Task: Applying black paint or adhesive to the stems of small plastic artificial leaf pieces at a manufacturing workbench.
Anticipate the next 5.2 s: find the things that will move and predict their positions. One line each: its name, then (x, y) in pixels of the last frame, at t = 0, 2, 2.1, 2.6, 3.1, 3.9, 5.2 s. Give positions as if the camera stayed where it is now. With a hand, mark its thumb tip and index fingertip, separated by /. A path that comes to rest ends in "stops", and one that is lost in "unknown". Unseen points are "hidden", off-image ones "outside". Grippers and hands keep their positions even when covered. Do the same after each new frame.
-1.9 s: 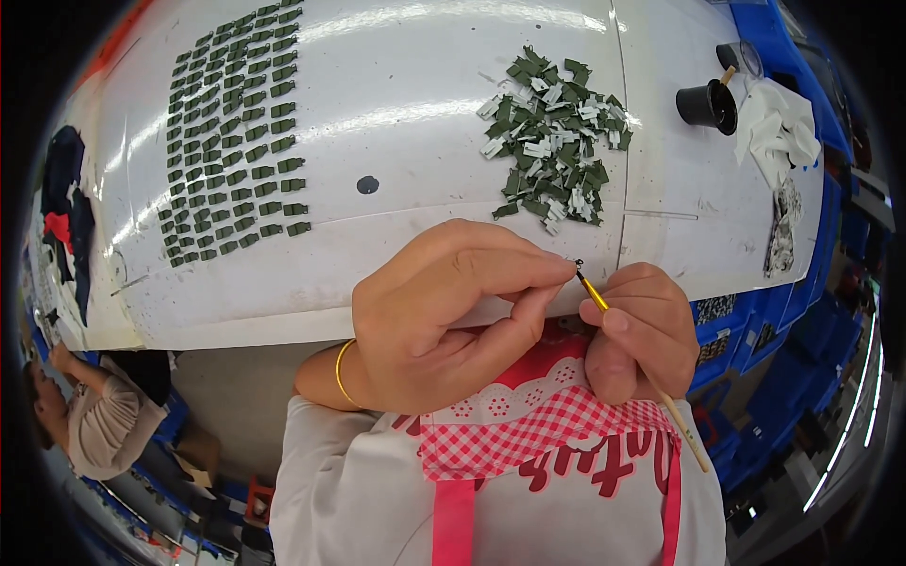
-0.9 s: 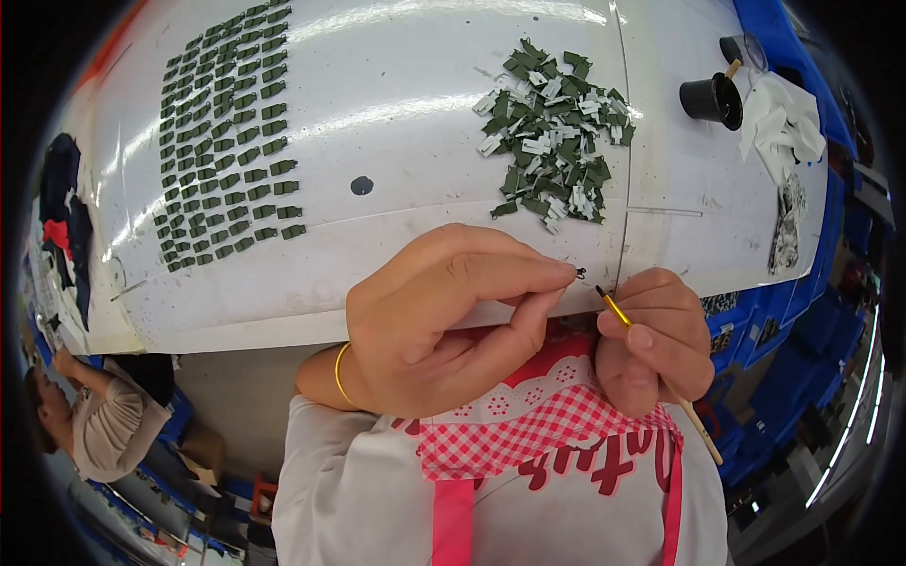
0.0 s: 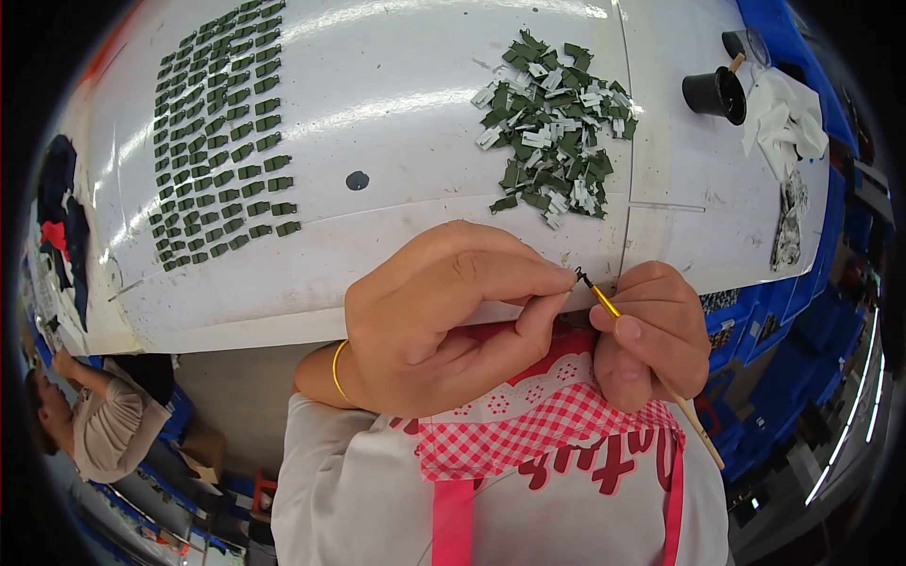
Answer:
thin paintbrush with gold ferrule: (654, 368) (645, 370) (646, 369) (676, 361) (674, 362) (671, 367) (685, 359)
small green and white plastic piece: (576, 275) (548, 290) (548, 290) (566, 273) (563, 280) (568, 288) (136, 228)
left hand: (532, 304)/(557, 284) (526, 287)/(546, 277) (526, 287)/(544, 274) (527, 290)/(547, 275) (519, 295)/(546, 276) (520, 292)/(534, 287) (134, 242)/(128, 223)
right hand: (618, 352)/(614, 327) (592, 351)/(584, 347) (593, 352)/(584, 346) (645, 366)/(639, 330) (643, 369)/(638, 335) (635, 371)/(634, 345) (655, 334)/(651, 316)

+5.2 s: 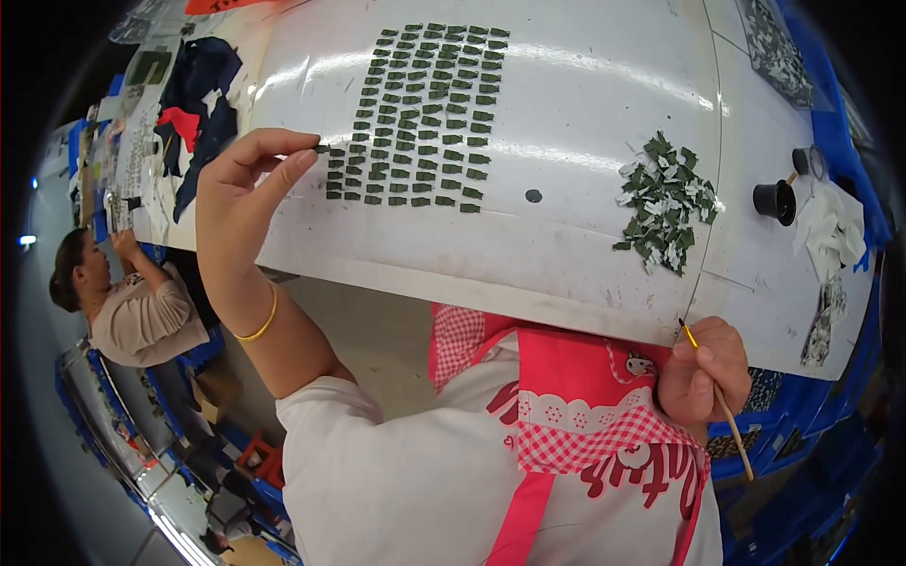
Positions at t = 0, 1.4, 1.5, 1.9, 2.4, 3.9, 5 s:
thin paintbrush with gold ferrule: (719, 396) (720, 391) (719, 392) (718, 389) (719, 390) (727, 388) (697, 390)
small green and white plastic piece: (321, 149) (324, 137) (326, 138) (342, 141) stops
left hand: (307, 159)/(306, 142) (309, 144)/(312, 129) (312, 143)/(316, 128) (323, 146)/(328, 136) (315, 129)/(319, 110) (633, 306)/(651, 298) (623, 322)/(646, 315)
right hand: (699, 375)/(701, 354) (701, 370)/(701, 347) (701, 370)/(701, 347) (700, 365)/(701, 341) (701, 364)/(701, 342) (699, 372)/(710, 356) (675, 379)/(676, 355)

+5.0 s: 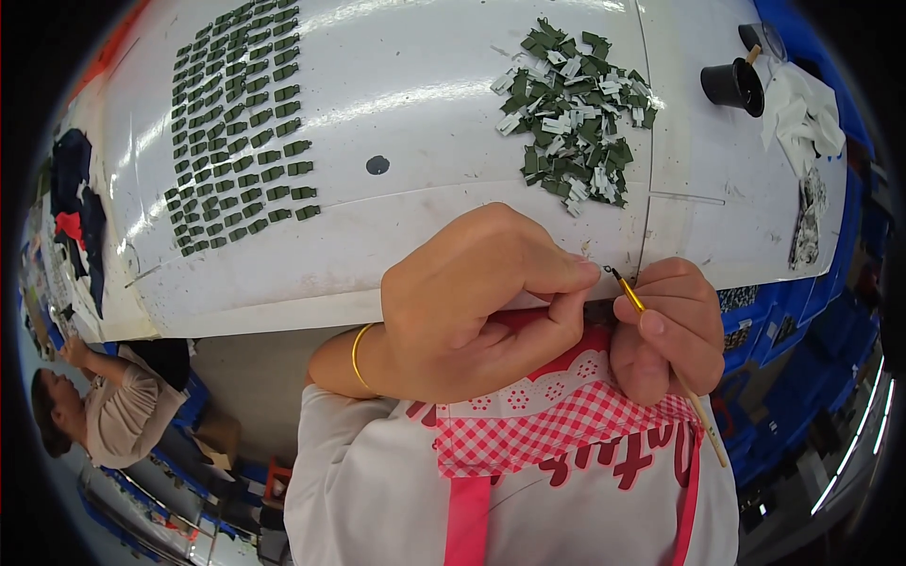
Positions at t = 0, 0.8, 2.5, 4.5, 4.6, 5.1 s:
left hand: (554, 289)/(580, 284) (552, 286)/(580, 292) (548, 287)/(562, 297) (555, 288)/(582, 275) stops
right hand: (640, 350)/(635, 323) (643, 352)/(642, 322) (638, 351)/(631, 327) (624, 338)/(623, 324) (624, 339)/(621, 324) (620, 336)/(616, 319)

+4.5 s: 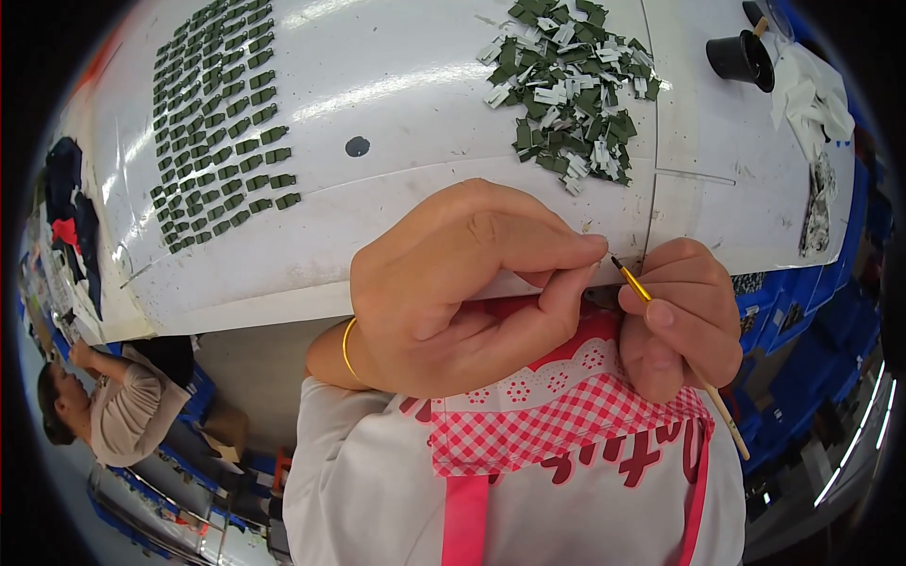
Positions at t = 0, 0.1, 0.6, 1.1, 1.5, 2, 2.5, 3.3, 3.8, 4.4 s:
thin paintbrush with gold ferrule: (684, 354) (677, 355) (677, 357) (679, 357) (680, 357) (709, 349) (675, 357) (683, 355) (694, 353) (684, 354)
small green and white plastic piece: (602, 259) hidden hidden hidden hidden (611, 236) (611, 243) (611, 247) stops

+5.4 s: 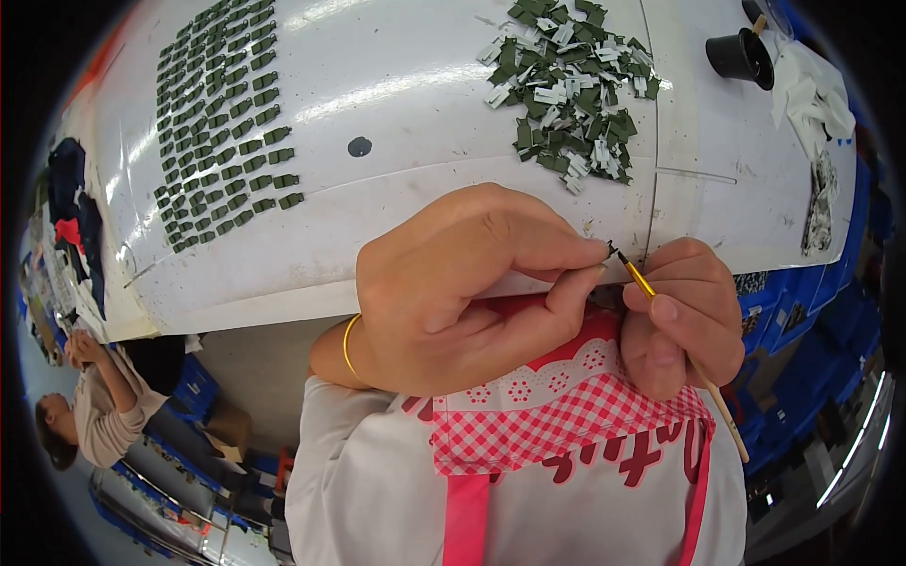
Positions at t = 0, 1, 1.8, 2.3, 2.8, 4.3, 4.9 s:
thin paintbrush with gold ferrule: (687, 352) (708, 349) (684, 357) (683, 357) (685, 357) hidden (717, 351)
small green and white plastic piece: (609, 249) (593, 264) (579, 276) (580, 277) (581, 276) (587, 273) (597, 268)
left hand: (557, 278)/(587, 258) (553, 269)/(575, 246) (557, 271)/(585, 260) (557, 269)/(585, 261) (559, 272)/(583, 258) (561, 267)/(582, 257) (542, 278)/(567, 261)
right hand: (635, 331)/(643, 307) (686, 345)/(682, 313) (632, 332)/(622, 331) (623, 334)/(616, 330) (636, 341)/(625, 327) unknown

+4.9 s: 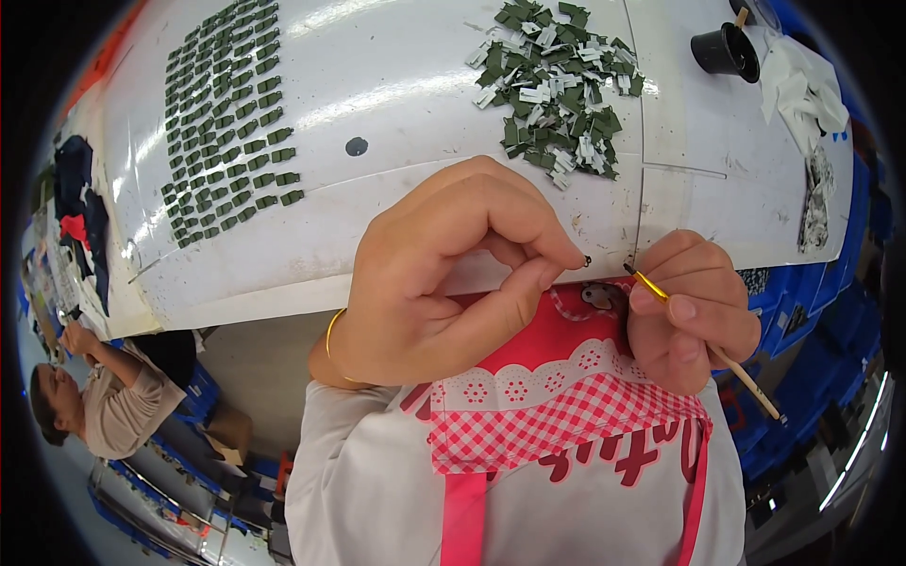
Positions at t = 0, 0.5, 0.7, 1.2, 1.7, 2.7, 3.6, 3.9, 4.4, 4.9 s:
thin paintbrush with gold ferrule: (706, 341) (686, 344) (684, 343) (697, 341) (681, 344) (707, 336) (726, 327) (722, 322) (717, 318) (717, 317)
small green and white plastic piece: (583, 260) (586, 263) (586, 264) (587, 266) (586, 245) (568, 276) (213, 231) (154, 174) (176, 171) (178, 170)
left hand: (531, 271)/(553, 253) (537, 277)/(553, 262) (539, 282)/(556, 266) (525, 277)/(548, 264) (540, 285)/(548, 261) (530, 290)/(532, 259) (215, 254)/(188, 222) (148, 184)/(141, 171) (170, 181)/(166, 168) (161, 185)/(158, 182)
right hand: (665, 337)/(662, 311) (644, 339)/(635, 320) (642, 336)/(631, 314) (644, 327)/(640, 314) (644, 336)/(640, 310) (667, 323)/(666, 298) (687, 294)/(687, 274) (682, 290)/(682, 269) (678, 289)/(674, 261) (677, 284)/(674, 256)

